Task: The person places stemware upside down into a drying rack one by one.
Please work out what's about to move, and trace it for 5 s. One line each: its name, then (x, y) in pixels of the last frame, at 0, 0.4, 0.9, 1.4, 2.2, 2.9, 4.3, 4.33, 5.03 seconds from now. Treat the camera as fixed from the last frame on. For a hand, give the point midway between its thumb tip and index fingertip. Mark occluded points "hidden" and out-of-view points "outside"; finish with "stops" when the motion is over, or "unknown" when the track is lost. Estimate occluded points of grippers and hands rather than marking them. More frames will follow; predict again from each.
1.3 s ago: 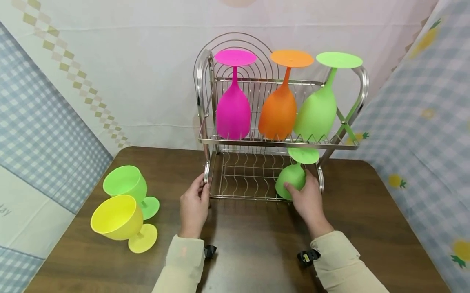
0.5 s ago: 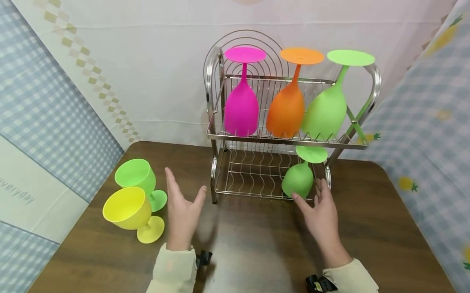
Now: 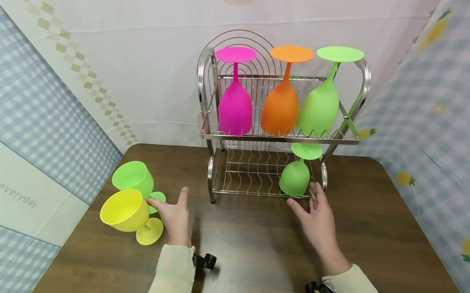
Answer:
green plastic wine glass: (137, 182) (137, 182) (136, 176) (171, 182) (252, 192) (280, 201) (262, 170) (262, 170) (267, 170)
left hand: (165, 192) (150, 188) (133, 173) (163, 169) (230, 179) (260, 195) (214, 177) stops
right hand: (305, 189) (302, 194) (306, 201) (305, 203) (275, 213) (276, 200) (266, 174) (265, 174) (270, 174)

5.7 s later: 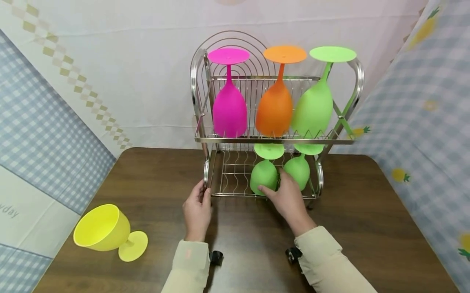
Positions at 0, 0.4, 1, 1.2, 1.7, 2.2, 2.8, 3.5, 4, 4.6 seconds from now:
yellow plastic wine glass: (109, 232) (109, 232) (109, 232) (109, 232) (111, 230) (164, 226) (223, 203) (268, 193) (276, 196) (277, 197)
left hand: (210, 184) (197, 185) (99, 198) (68, 220) (93, 223) (140, 215) (201, 200) (248, 189) (256, 197) (255, 200)
right hand: (271, 177) (274, 180) (278, 184) (280, 185) (285, 189) (283, 195) (280, 201) (273, 195) (277, 198) (279, 199)

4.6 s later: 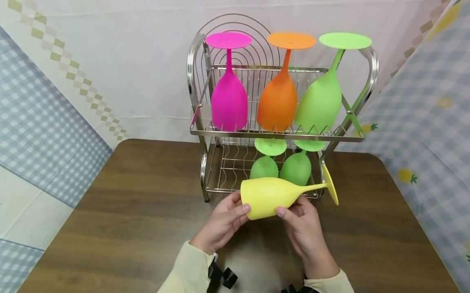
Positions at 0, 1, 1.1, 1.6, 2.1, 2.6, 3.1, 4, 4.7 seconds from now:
yellow plastic wine glass: (278, 196) (279, 196) (279, 196) (275, 196) (272, 198) (269, 200) (264, 197) (250, 188) (239, 179)
left hand: (254, 198) (203, 169) (200, 167) (206, 171) stops
right hand: (279, 198) (280, 197) (279, 197) (277, 197) (272, 198) (271, 203) (263, 199) (249, 191) (239, 182)

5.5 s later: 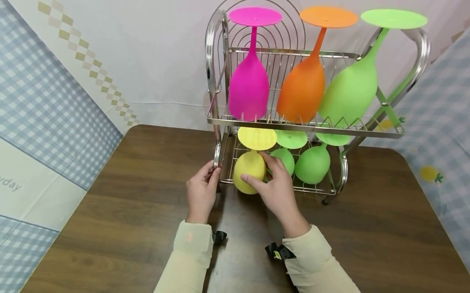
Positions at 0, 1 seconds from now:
yellow plastic wine glass: (251, 165) (242, 156)
right hand: (252, 163) (245, 152)

